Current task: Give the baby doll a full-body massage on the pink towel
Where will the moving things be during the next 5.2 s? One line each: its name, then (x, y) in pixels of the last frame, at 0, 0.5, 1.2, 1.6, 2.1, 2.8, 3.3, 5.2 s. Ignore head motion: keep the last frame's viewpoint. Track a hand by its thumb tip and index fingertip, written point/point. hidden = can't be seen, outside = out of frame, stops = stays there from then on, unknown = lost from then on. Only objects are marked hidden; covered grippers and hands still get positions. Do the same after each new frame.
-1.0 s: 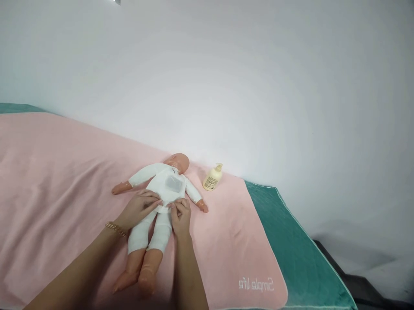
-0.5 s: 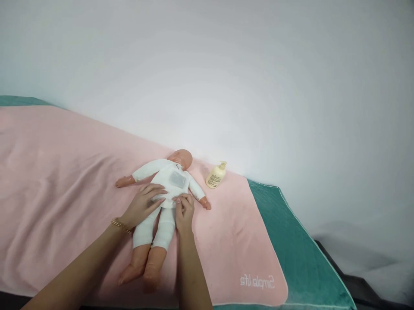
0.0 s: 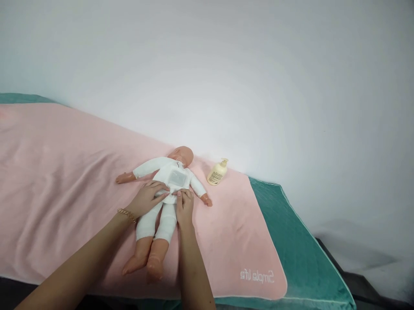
left hand: (168, 193)/(170, 191) (168, 192)/(171, 189) (171, 186)/(171, 183) (180, 166)/(179, 172) (176, 170)/(176, 173) (175, 169)/(176, 170) (176, 169)/(176, 170) unknown
right hand: (180, 192)/(172, 193) (179, 191)/(172, 191) (182, 186)/(177, 186) (188, 165)/(181, 171) (184, 170)/(178, 173) (183, 170)/(178, 170) (180, 170)/(176, 170) (177, 186)/(170, 191)

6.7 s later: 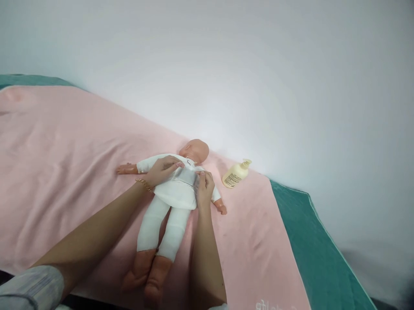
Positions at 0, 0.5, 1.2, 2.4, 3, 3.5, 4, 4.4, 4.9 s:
left hand: (181, 163)/(183, 167) (186, 169)/(187, 170) (185, 169)/(186, 166) (165, 167)/(161, 173) unknown
right hand: (203, 172)/(195, 172) (195, 169)/(189, 172) (194, 171)/(190, 168) (196, 164)/(201, 160) (197, 167)/(202, 161) (187, 202)/(181, 202) (189, 194)/(183, 195) (186, 192)/(182, 193) (190, 187)/(185, 188)

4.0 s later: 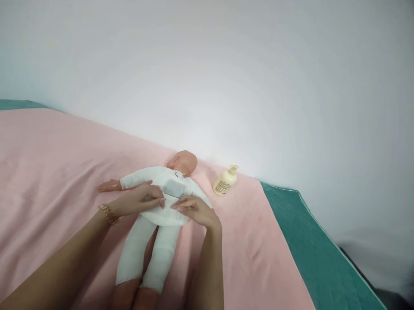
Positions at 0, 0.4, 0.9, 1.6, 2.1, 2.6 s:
right hand: (175, 209)/(169, 212) (173, 208)/(168, 209) (177, 201)/(172, 202) (186, 184)/(180, 187) (181, 183)/(176, 186) (178, 183)/(174, 183)

